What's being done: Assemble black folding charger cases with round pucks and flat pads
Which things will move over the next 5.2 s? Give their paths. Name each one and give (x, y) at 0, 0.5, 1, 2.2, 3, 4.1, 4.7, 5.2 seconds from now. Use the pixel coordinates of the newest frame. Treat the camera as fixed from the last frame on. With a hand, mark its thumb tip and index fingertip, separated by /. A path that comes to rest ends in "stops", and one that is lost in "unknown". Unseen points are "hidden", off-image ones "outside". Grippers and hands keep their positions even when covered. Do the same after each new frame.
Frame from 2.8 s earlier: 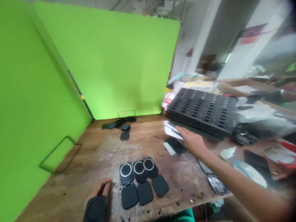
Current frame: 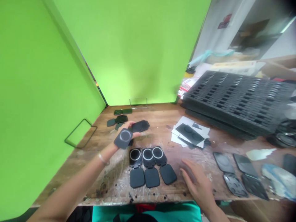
black folding charger case with white ring: (136, 168) (136, 168) (136, 168) (136, 168) (137, 158) (143, 165) (119, 179) (106, 176)
black folding charger case with white ring: (150, 168) (150, 168) (150, 168) (150, 168) (151, 168) (145, 174) stops
black folding charger case with white ring: (164, 165) (164, 165) (164, 165) (164, 165) (164, 163) (150, 177) stops
plain black folding case shell: (140, 126) (156, 176) (154, 182) (160, 180) (179, 150) stops
dark flat pad with embossed circle: (123, 138) (124, 204) (122, 193) (119, 180) (139, 190) (120, 185) (121, 187) (117, 201)
left hand: (140, 133)/(136, 123) (153, 192)/(148, 168) (148, 182)/(149, 169) (144, 165)/(145, 153) (151, 174)/(152, 157) (138, 162)/(140, 159) (138, 165)/(135, 152) (131, 173)/(130, 157)
right hand: (183, 171)/(181, 162) (153, 190)/(153, 162) (150, 194)/(149, 170) (159, 177)/(163, 184) (162, 163)/(159, 152) (192, 140)/(197, 134) (145, 171)/(143, 173) (124, 191)/(123, 198)

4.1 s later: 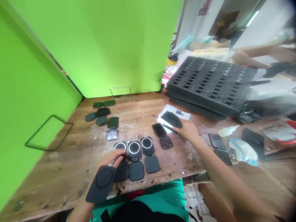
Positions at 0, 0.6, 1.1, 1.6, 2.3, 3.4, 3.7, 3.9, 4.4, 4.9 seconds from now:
black folding charger case with white ring: (121, 160) (100, 177) (85, 175) (101, 174) (99, 166) (91, 186) stops
dark flat pad with embossed circle: (101, 183) (103, 185) (97, 201) (80, 221) (128, 153) (127, 160) (127, 162) (127, 162) (127, 161) (124, 161)
left hand: (121, 156)/(124, 152) (121, 159)/(117, 146) (114, 169)/(112, 153) (112, 159)/(111, 158) (110, 166)/(108, 155) (115, 171)/(120, 161) (116, 172)/(121, 162) (116, 171)/(121, 162) (116, 170)/(121, 161) (116, 167)/(118, 162)
right hand: (174, 127)/(179, 121) (127, 164)/(125, 167) (105, 189)/(103, 197) outside (133, 148)/(137, 150) (130, 152)/(135, 154) (130, 153)/(135, 154) (130, 153)/(136, 154) (130, 152)/(137, 154) (128, 154)/(134, 158)

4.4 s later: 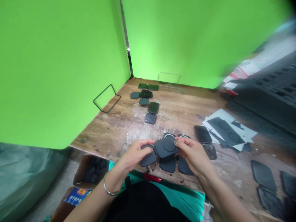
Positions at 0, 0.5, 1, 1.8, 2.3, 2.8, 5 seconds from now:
black folding charger case with white ring: (151, 155) (150, 154) (151, 155) (152, 156) (156, 176) (133, 188) hidden
dark flat pad with embossed circle: (166, 147) (163, 146) (163, 146) (163, 149) (162, 167) (141, 176) hidden
left hand: (155, 150)/(157, 143) (155, 147)/(155, 143) (155, 148)/(154, 144) (155, 150)/(155, 146) (164, 173)/(158, 176) (135, 166)/(133, 185) unknown
right hand: (175, 141)/(178, 145) (172, 142)/(175, 148) (173, 143)/(175, 148) (171, 144)/(177, 149) (166, 155)/(168, 164) (142, 164)/(146, 174) (178, 163)/(174, 164)

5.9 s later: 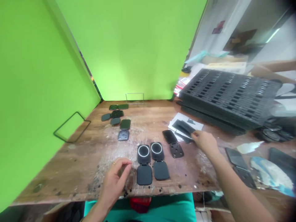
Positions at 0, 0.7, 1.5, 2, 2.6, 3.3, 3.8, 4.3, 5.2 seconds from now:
black folding charger case with white ring: (144, 164) (144, 164) (144, 164) (144, 164) (140, 164) (132, 164) (124, 198) stops
two-pad backing sheet: (187, 128) (108, 169) (99, 165) (76, 170) (83, 170) stops
dark flat pad with embossed circle: hidden (116, 176) (100, 208) (152, 156) (158, 154) (154, 160) (138, 182) stops
dark flat pad with embossed circle: hidden (112, 157) (99, 156) (77, 164) (81, 163) stops
left hand: (130, 164)/(131, 165) (118, 169)/(120, 160) (93, 159)/(100, 161) (99, 165)/(100, 158) (136, 173)/(133, 150) (132, 169)/(134, 165) (127, 197)/(134, 189) (128, 198)/(138, 186) (129, 196)/(138, 187)
right hand: (194, 134)/(194, 136) (125, 168)/(117, 161) (119, 211)/(107, 217) (156, 159)/(155, 148) (159, 154)/(162, 155) (156, 157)/(156, 155) (138, 176)/(144, 177) stops

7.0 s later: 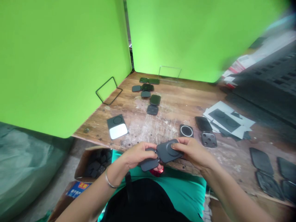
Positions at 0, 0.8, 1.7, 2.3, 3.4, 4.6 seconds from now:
black folding charger case with white ring: (156, 158) (156, 159) (157, 158) (158, 148) (159, 150) hidden
dark flat pad with embossed circle: (169, 151) (169, 151) (167, 150) (164, 141) (166, 142) hidden
left hand: (158, 158)/(165, 154) (159, 158)/(166, 154) (162, 153)/(163, 155) (161, 145)/(162, 146) (161, 148)/(162, 146) unknown
right hand: (170, 146)/(172, 148) (170, 147)/(172, 148) (169, 145)/(173, 149) (179, 145)/(171, 134) (177, 136)/(180, 129) (147, 158)/(153, 168)

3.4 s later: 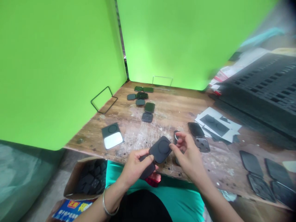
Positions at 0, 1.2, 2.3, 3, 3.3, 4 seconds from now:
two-pad backing sheet: (112, 136) (112, 136) (113, 134) (126, 141) (140, 151) (110, 136)
dark flat pad with embossed circle: (111, 129) (111, 129) (113, 128) (129, 133) (140, 139) (184, 130)
right hand: (171, 143)/(174, 137) (143, 167)/(149, 178) (165, 164)/(170, 177) (150, 160)/(146, 162) (147, 146)/(142, 145) (191, 128)/(192, 131)

